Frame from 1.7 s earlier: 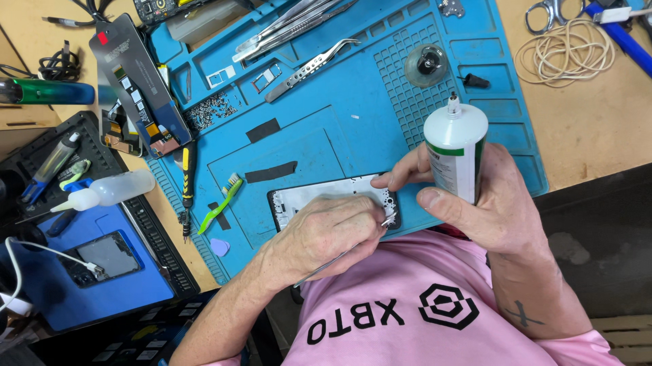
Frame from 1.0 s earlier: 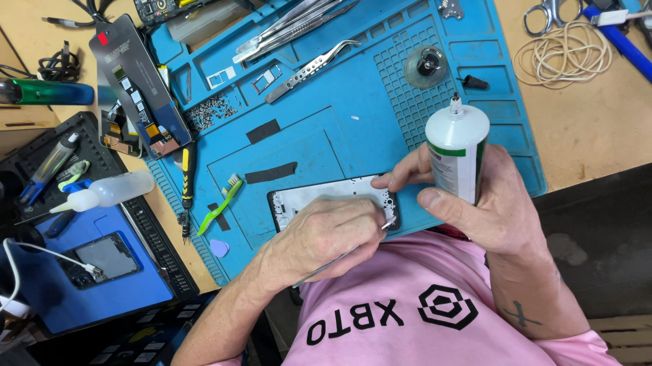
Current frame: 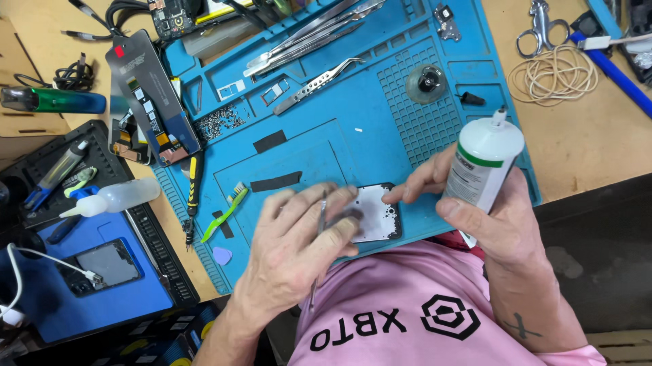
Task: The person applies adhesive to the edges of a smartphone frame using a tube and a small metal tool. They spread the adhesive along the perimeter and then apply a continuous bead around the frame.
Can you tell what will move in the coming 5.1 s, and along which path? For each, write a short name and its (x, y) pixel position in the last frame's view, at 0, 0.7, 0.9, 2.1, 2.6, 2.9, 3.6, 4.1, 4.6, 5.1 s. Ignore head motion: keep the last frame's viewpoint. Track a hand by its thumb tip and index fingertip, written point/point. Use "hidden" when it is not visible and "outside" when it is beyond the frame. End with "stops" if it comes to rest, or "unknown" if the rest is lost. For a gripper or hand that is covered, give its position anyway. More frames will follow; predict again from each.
green and white adhesive tube: (481, 173) (506, 167) (509, 167) (338, 230) (264, 251) (285, 275) (284, 267) (303, 279) (348, 290) (355, 285)
smartphone frame with silver plate: (344, 215) (346, 239) (334, 203) stops
thin metal spudger tool: (318, 254) (300, 270) (305, 230) (210, 206) stops
left hand: (354, 259)/(355, 228) (352, 283)/(323, 258) (347, 239)/(323, 213) (361, 259)/(310, 197) (249, 286)/(243, 245) (271, 292)/(283, 252) (261, 283)/(248, 282) (276, 293)/(260, 290) (327, 304)/(308, 313) (325, 294)/(311, 299)
right hand: (435, 204)/(433, 182) (471, 190)/(460, 163) (469, 183)/(466, 155) (330, 283)/(329, 213) (342, 200)/(328, 176) (322, 268)/(324, 255) (379, 237)/(411, 251) (454, 234)/(476, 236) (428, 301)/(436, 300) (572, 300)/(581, 333)

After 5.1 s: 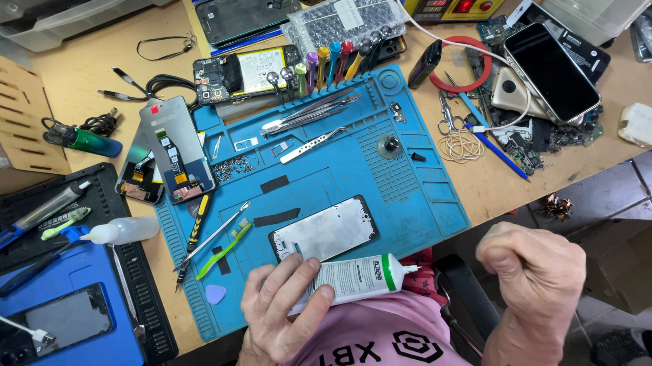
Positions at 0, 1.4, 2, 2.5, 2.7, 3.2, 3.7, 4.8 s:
green and white adhesive tube: (357, 279) (365, 274) (355, 282) (253, 300) (236, 308) (207, 335) (206, 340) (255, 322)
smartphone frame with silver plate: (323, 232) (323, 232) (323, 232) (323, 232) (323, 232) (323, 232) (321, 252) (299, 186)
left hand: (330, 294)/(325, 291) (323, 273)/(330, 273) (334, 289)/(326, 286) (247, 333)/(236, 297) (231, 343)/(222, 306) outside/(198, 328) outside/(187, 338) (227, 339)/(222, 313)
right hand: (494, 241)/(506, 276) (425, 272)/(428, 266) (463, 247)/(485, 274) (462, 210)/(476, 243) (443, 200)/(438, 207) (337, 245)/(328, 195) (336, 257)/(332, 235) (315, 216)/(292, 187)

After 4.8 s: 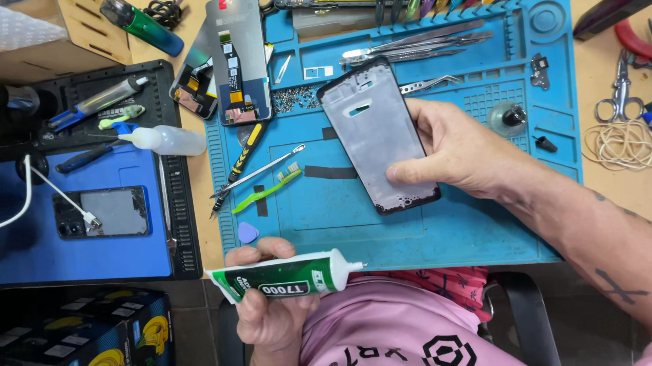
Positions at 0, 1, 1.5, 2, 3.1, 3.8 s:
green and white adhesive tube: (287, 278) (309, 263) (324, 249) (329, 246) stops
smartphone frame with silver plate: (378, 135) (413, 118) (424, 128) (426, 131) stops
left hand: (255, 286)/(255, 256) (314, 286)/(291, 267) (332, 272)/(307, 257) (339, 267)/(314, 253) stops
right hand: (388, 178)/(367, 134) (395, 162)/(394, 137) (395, 171)/(400, 136) (397, 172)/(410, 125) (398, 174)/(413, 134) (400, 175)/(413, 131)

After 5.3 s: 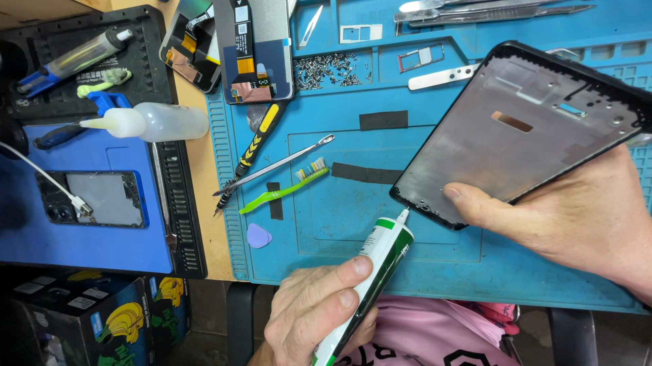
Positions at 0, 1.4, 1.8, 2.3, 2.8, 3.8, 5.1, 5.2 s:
green and white adhesive tube: (367, 283) (362, 280) (351, 279) (354, 276) (360, 279) (296, 305) (406, 322) (407, 321)
smartphone frame with silver plate: (512, 136) (513, 138) (514, 138) (515, 135) (513, 137) (450, 128) (438, 183) (438, 183)
left hand: (370, 307)/(346, 293) (369, 307)/(341, 295) (362, 314)/(331, 297) (363, 304)/(335, 288) (367, 305)/(340, 289) (284, 333)/(265, 289) (400, 349)/(389, 319) (404, 352)/(393, 322)
right hand: (459, 188)/(492, 131) (458, 190)/(498, 138) (459, 191)/(499, 133) (460, 187)/(497, 126) (457, 189)/(498, 128) (465, 175)/(482, 122) (461, 211)/(450, 183) (461, 210)/(447, 182)

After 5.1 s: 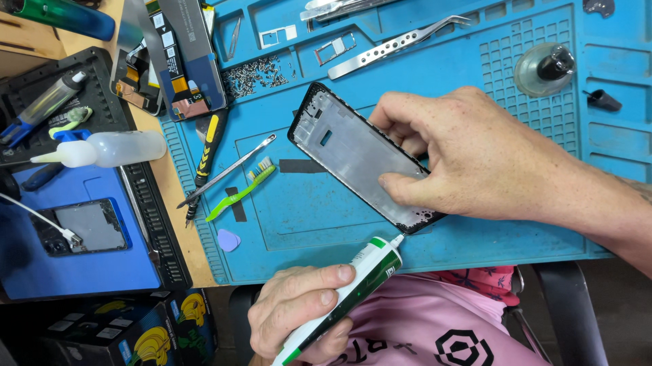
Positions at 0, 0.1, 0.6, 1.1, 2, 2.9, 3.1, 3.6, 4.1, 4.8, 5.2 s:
green and white adhesive tube: (346, 295) (348, 294) (347, 294) (346, 294) (332, 289) (335, 289) (332, 288) (345, 292) (323, 285) (336, 291) (333, 287)
left hand: (343, 322)/(329, 294) (348, 324)/(332, 296) (344, 322)/(330, 298) (348, 319)/(334, 296) (335, 309)/(318, 286) (340, 315)/(322, 291) (331, 314)/(313, 290) (343, 318)/(330, 296) (329, 319)/(309, 292) (339, 320)/(323, 298) (339, 315)/(321, 292)

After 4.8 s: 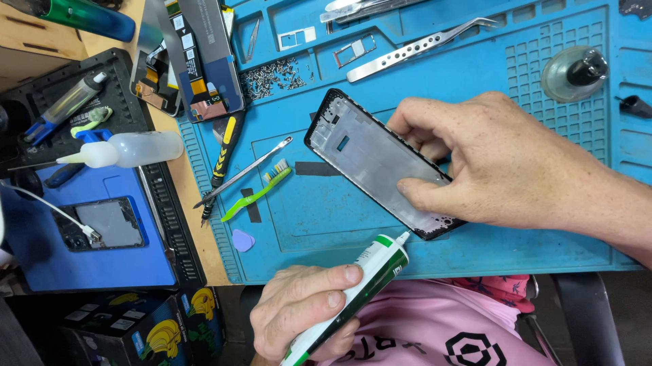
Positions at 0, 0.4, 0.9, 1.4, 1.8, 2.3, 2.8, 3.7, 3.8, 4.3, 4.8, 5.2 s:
green and white adhesive tube: (351, 294) (348, 290) (342, 287) (336, 283) (340, 286) (341, 285) (347, 289) (328, 281) (322, 279) (329, 285) (334, 278) (330, 275)
left hand: (354, 324)/(338, 300) (353, 318)/(336, 294) (344, 313)/(328, 290) (343, 306)/(324, 284) (342, 308)/(324, 286) (345, 310)/(329, 291) (340, 313)/(326, 293) (336, 302)/(314, 279) (332, 301)/(310, 279) (337, 308)/(315, 281) (341, 302)/(320, 275) (339, 296)/(317, 270)
right hand: (407, 188)/(395, 163) (408, 188)/(396, 165) (408, 189)/(396, 164) (412, 187)/(397, 166) (411, 187)/(396, 166) (410, 189)/(395, 164) (408, 189)/(396, 164) (408, 188)/(394, 168) (408, 188)/(394, 167) (420, 181)/(402, 162) stops

